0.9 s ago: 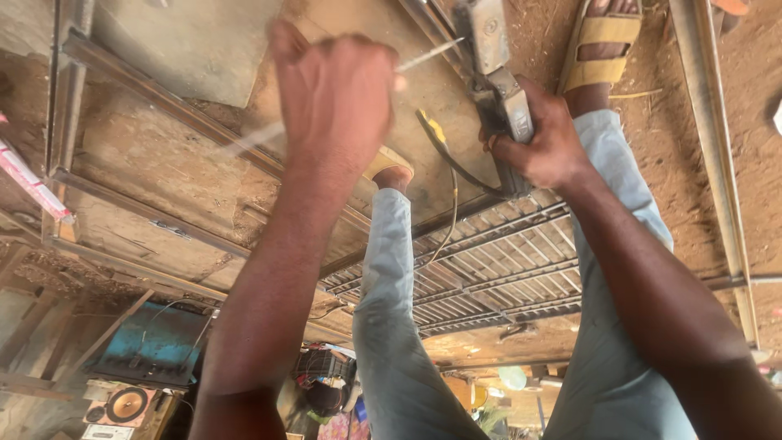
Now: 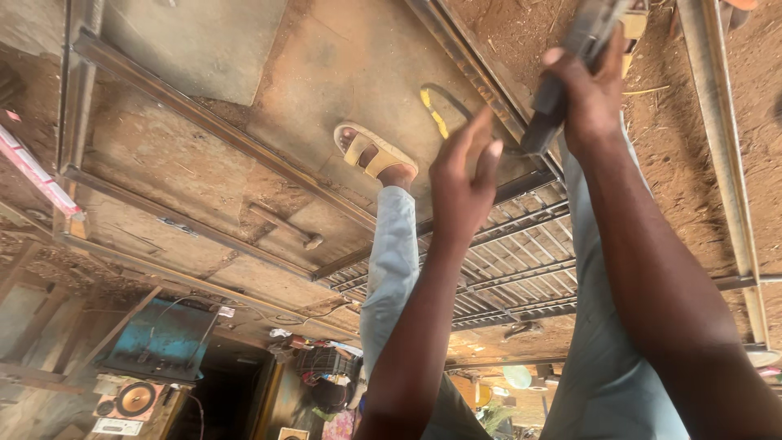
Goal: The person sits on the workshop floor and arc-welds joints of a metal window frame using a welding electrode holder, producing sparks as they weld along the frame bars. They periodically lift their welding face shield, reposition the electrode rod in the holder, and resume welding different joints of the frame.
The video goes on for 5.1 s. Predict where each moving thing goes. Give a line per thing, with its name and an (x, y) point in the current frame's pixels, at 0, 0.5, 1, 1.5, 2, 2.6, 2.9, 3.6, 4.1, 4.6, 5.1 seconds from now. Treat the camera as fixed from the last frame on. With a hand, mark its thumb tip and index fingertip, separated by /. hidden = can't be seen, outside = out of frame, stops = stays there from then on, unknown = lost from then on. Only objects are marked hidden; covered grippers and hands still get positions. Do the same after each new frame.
welding electrode holder: (577, 61) (520, 43) (537, 39) (538, 38) (553, 19) (520, 48) (542, 50) (521, 57) (525, 56) (537, 56) (522, 57)
left hand: (498, 138)/(483, 112) (479, 113)/(470, 81) (509, 99)/(496, 63) (520, 93)/(502, 52) (523, 79)/(512, 37) (486, 107)/(476, 76) (511, 112)/(505, 75) (486, 114)/(478, 82) (494, 114)/(486, 79) (498, 118)/(489, 82) (488, 116)/(481, 80)
right hand: (547, 54)/(591, 12) (475, 66)/(526, 30) (507, 41)/(530, 24) (508, 42)/(537, 24) (514, 33)/(544, 12) (482, 63)/(511, 38) (523, 42)/(521, 51) (485, 65)/(514, 43) (499, 59)/(518, 41) (506, 56)/(531, 36) (490, 69)/(526, 33)

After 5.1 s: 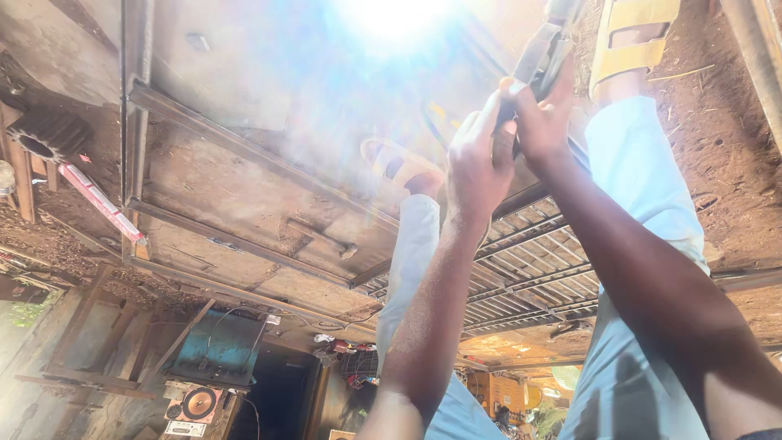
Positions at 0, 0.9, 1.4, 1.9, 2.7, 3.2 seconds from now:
welding electrode holder: (541, 61) (541, 63) (541, 62) (541, 60) (571, 70) (562, 83)
left hand: (510, 124)/(500, 89) (515, 118)/(501, 86) (515, 118)/(502, 86) (514, 117)/(498, 86) (533, 132)/(523, 102) (540, 136)/(526, 108)
right hand: (508, 76)/(544, 35) (509, 73)/(533, 50) (508, 72)/(534, 46) (506, 72)/(535, 45) (530, 89)/(569, 59) (531, 95)/(554, 74)

